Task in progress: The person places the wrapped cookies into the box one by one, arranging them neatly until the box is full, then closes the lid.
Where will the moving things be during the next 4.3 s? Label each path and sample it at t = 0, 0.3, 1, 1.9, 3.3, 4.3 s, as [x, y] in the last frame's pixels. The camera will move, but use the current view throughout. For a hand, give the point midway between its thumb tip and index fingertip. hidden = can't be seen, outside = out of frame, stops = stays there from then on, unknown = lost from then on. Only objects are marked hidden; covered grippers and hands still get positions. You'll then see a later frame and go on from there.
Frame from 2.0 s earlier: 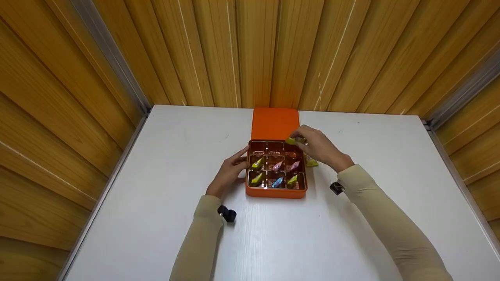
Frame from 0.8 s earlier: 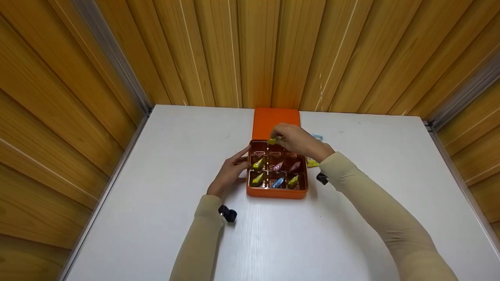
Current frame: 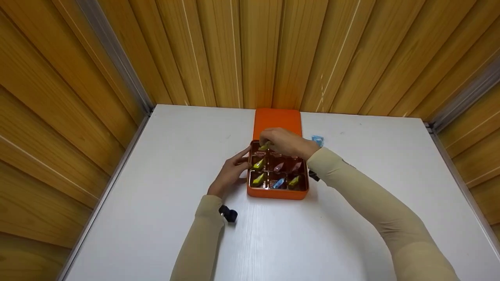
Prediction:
right hand: [267, 149] [265, 151] [262, 151] [264, 150] [296, 142] [311, 148]

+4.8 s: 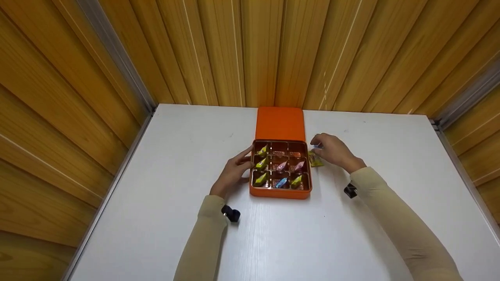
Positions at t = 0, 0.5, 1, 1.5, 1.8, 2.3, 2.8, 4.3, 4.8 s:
yellow wrapped cookie: [316, 159] [316, 159] [313, 159] [313, 158] [313, 158] [315, 157] [316, 156] [318, 153] [319, 149]
right hand: [317, 150] [316, 153] [315, 158] [318, 161] [318, 161] [321, 159] [322, 159] [322, 156] [323, 151]

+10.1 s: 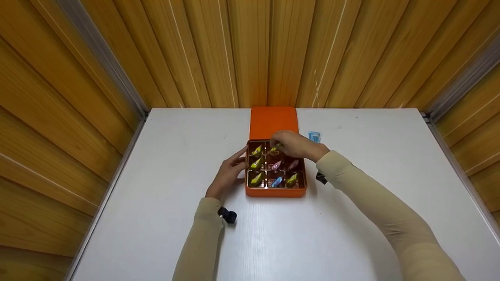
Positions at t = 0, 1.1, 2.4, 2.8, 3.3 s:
right hand: [278, 150] [277, 151] [283, 148] [288, 145] [296, 140]

